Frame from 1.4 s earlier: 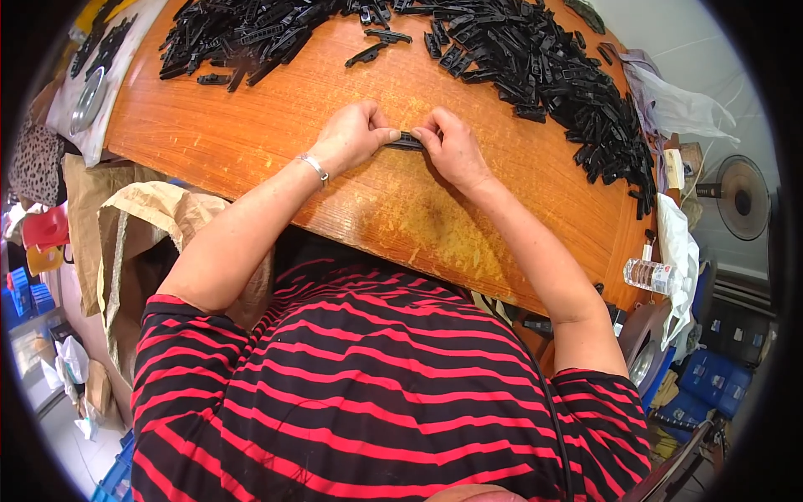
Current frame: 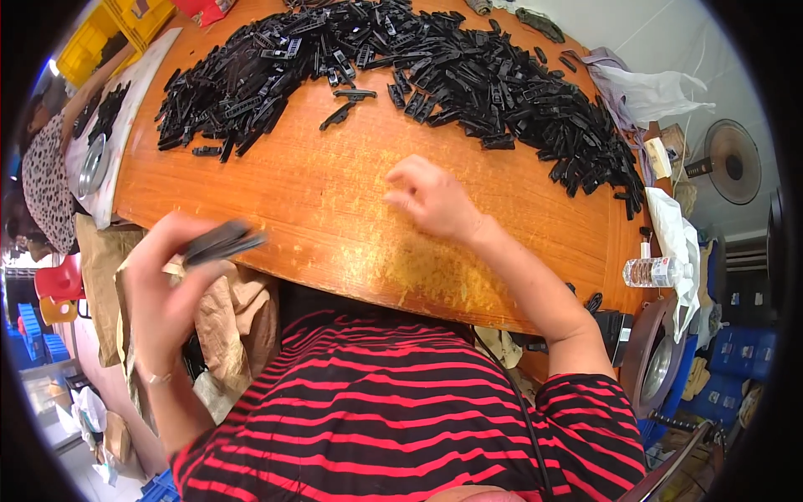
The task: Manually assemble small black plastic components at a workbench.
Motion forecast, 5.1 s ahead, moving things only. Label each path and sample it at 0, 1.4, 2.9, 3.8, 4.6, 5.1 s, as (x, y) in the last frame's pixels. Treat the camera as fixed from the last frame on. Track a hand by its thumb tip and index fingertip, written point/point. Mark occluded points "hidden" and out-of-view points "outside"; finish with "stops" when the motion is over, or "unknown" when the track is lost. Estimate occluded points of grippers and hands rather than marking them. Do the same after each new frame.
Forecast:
black plastic ribbed insert: (336, 115) (336, 113) (362, 164) (362, 179) hidden hidden
black plastic clip shell: hidden (375, 163) (365, 171) (364, 184) hidden hidden
left hand: (219, 264)/(210, 240) (332, 124)/(325, 113) (357, 153)/(348, 154) (353, 170)/(339, 170) (154, 264)/(148, 247) (337, 103)/(339, 91)
right hand: (393, 192)/(396, 177) (383, 175)/(387, 156) (376, 160)/(385, 165) (373, 174)/(390, 175) (416, 103)/(399, 92) (377, 153)/(373, 151)

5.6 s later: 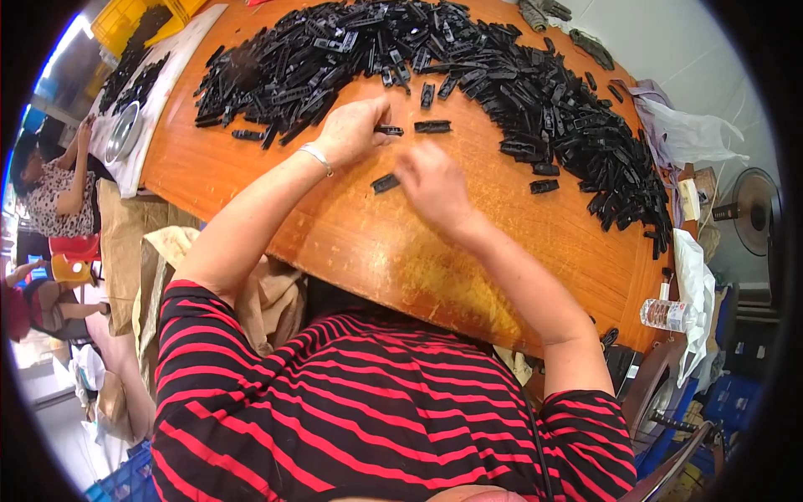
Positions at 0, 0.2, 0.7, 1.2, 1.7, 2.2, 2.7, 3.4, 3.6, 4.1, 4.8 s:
black plastic ribbed insert: (389, 131) (394, 147) (394, 167) (393, 173) (392, 173) (397, 171) (411, 185) hidden hidden hidden hidden
black plastic clip shell: (385, 183) (385, 183) (393, 181) (392, 183) (391, 183) (395, 183) (408, 195) hidden hidden hidden hidden
black plastic clip shell: (433, 127) (433, 127) (433, 127) (433, 127) (433, 127) (433, 127) (433, 127) (432, 125) (437, 130) (436, 130) (431, 191)
left hand: (386, 137)/(380, 118) (401, 156)/(390, 131) (385, 169)/(380, 167) (384, 172)/(374, 175) (385, 173)/(364, 176) (388, 175)/(368, 174) (404, 195)/(390, 190) (181, 321)/(177, 306) (181, 185)/(181, 180) (328, 118)/(306, 91) (357, 182)/(355, 161)
right hand: (402, 164)/(405, 155) (409, 140)/(416, 136) (404, 154)/(410, 158) (399, 161)/(408, 163) (398, 163)/(413, 170) (404, 166)/(415, 165) (420, 183)/(424, 179) (436, 129)/(439, 116) (439, 136)/(443, 124) (434, 137)/(444, 125) (434, 196)/(440, 183)

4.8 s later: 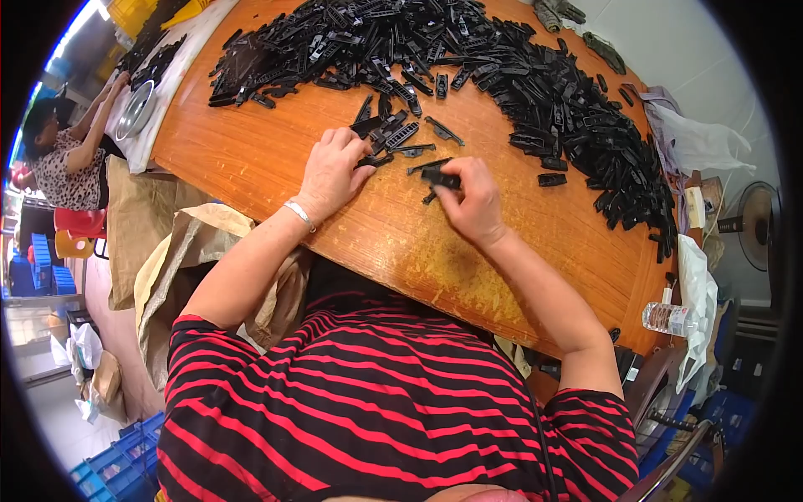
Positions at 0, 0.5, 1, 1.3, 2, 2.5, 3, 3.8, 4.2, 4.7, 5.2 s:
black plastic clip shell: (440, 178) (419, 169) (412, 187) (407, 198) (412, 201) (366, 212) hidden hidden hidden hidden hidden
black plastic ribbed insert: (374, 161) (374, 166) (395, 181) (408, 191) (412, 194) (366, 206) hidden hidden hidden hidden hidden
black plastic clip shell: hidden hidden hidden hidden hidden hidden hidden (452, 193) (428, 200) stops
black plastic ribbed insert: hidden hidden hidden hidden hidden hidden hidden hidden hidden (440, 177) (429, 191)
left hand: (367, 167)/(367, 147) (366, 175)/(357, 165) (399, 191)/(391, 182) (400, 184)/(390, 183) (402, 192)/(386, 190) (341, 202)/(329, 198) (198, 296)/(195, 289) (436, 152)/(423, 145) (438, 146)/(427, 154) (432, 168)/(424, 163) (422, 185)/(412, 187)
right hand: (443, 185)/(450, 171) (423, 175)/(429, 161) (415, 180)/(423, 170) (424, 184)/(428, 192) (421, 193)/(434, 192) (467, 191)/(475, 192) (554, 175)/(544, 153) (460, 200)/(464, 192) (446, 174)/(451, 169) (452, 174)/(449, 180) (436, 187)/(452, 192)

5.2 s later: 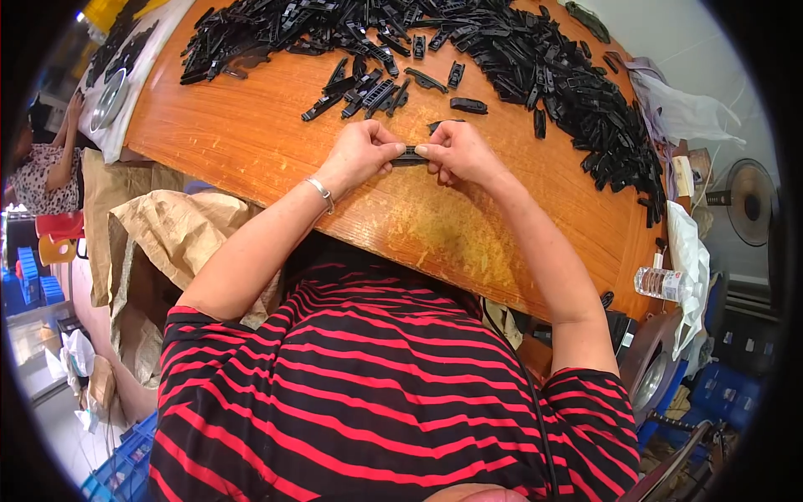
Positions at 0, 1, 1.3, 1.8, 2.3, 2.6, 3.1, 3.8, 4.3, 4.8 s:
black plastic clip shell: (409, 161) (403, 191) (164, 261) hidden hidden hidden hidden hidden hidden hidden
black plastic ribbed insert: (410, 152) (403, 185) (164, 256) hidden hidden hidden hidden hidden hidden hidden
black plastic clip shell: (442, 124) (442, 124) (450, 128) (415, 150) (400, 158) (402, 158) (404, 160) (401, 164) (404, 167) (168, 256)
black plastic ribbed insert: hidden hidden hidden hidden hidden (401, 100) (408, 151) (402, 156) (404, 160) (168, 252)
left hand: (402, 146)/(392, 149) (379, 181)/(370, 177) (153, 266)/(156, 257) (348, 95)/(339, 89) (379, 104)/(363, 101) (402, 105)/(391, 112) (397, 134)/(389, 133) (394, 146)/(382, 146) (392, 152)/(378, 151) (147, 256)/(138, 257)
right hand: (418, 147)/(434, 151) (413, 167)/(425, 173) (458, 136)/(462, 120) (423, 147)/(428, 143) (412, 151)/(420, 151) (415, 125)/(418, 118) (423, 147)/(425, 157) (415, 155)/(430, 160) (414, 162)/(434, 161) (464, 118)/(471, 108)

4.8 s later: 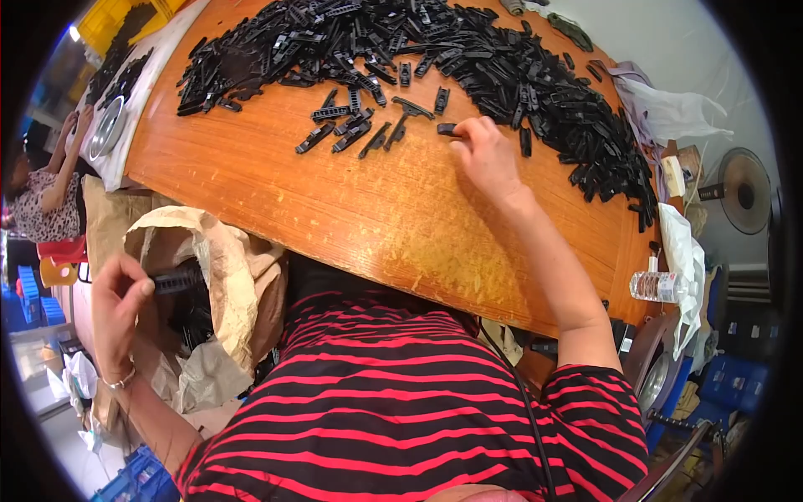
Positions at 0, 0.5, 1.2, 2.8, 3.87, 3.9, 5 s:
black plastic clip shell: (452, 129) (445, 131) (404, 191) (409, 195) hidden hidden hidden
black plastic ribbed insert: (374, 139) (374, 139) (376, 149) (410, 187) hidden hidden hidden
black plastic ribbed insert: (397, 132) (397, 132) (397, 132) (397, 132) (397, 132) (397, 132) (406, 151)
black plastic clip shell: (442, 100) (442, 100) (442, 100) (442, 100) (442, 110) (444, 112) (399, 176)
left hand: (153, 281)/(144, 282) (302, 144)/(292, 143) (365, 164)/(358, 151) (403, 184)/(382, 171) (169, 193)/(170, 197) (184, 172)/(185, 179) (384, 155)/(382, 146)
right hand: (450, 142)/(456, 132) (442, 142)/(438, 125) (416, 159)/(421, 155) (417, 185)/(430, 188) (455, 112)/(453, 104) (456, 115)/(456, 109) (423, 136)/(426, 142)

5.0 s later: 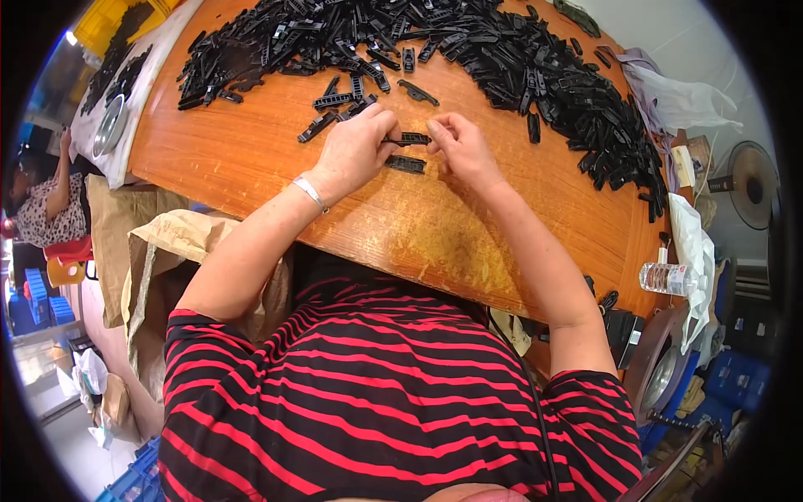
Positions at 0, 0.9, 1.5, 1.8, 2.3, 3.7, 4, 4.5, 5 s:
black plastic ribbed insert: (412, 138) (407, 159) (407, 163) (407, 160) (180, 255) hidden hidden hidden hidden
black plastic clip shell: (405, 164) (405, 165) (405, 168) (405, 166) (179, 262) hidden hidden hidden hidden
black plastic ribbed insert: (418, 93) (418, 93) (418, 93) (418, 93) (418, 93) (419, 110) (388, 123) (390, 152) (402, 171)
black plastic clip shell: hidden hidden hidden hidden hidden (460, 168) (408, 174) (410, 180) (401, 179)
left hand: (389, 143)/(386, 134) (395, 150)/(388, 148) (397, 155)/(380, 153) (394, 154)/(377, 151) (159, 259)/(152, 268) (405, 115)/(406, 103) (395, 136)/(377, 120) (405, 136)/(387, 138) (393, 162)/(385, 162)
right hand: (429, 122)/(432, 128) (420, 158)/(428, 168) (416, 161)/(433, 169) (416, 165)/(433, 172) (531, 133)/(543, 125) (463, 180)/(471, 167) (417, 186)/(419, 165) (407, 167)/(408, 153) (414, 171)/(421, 175)

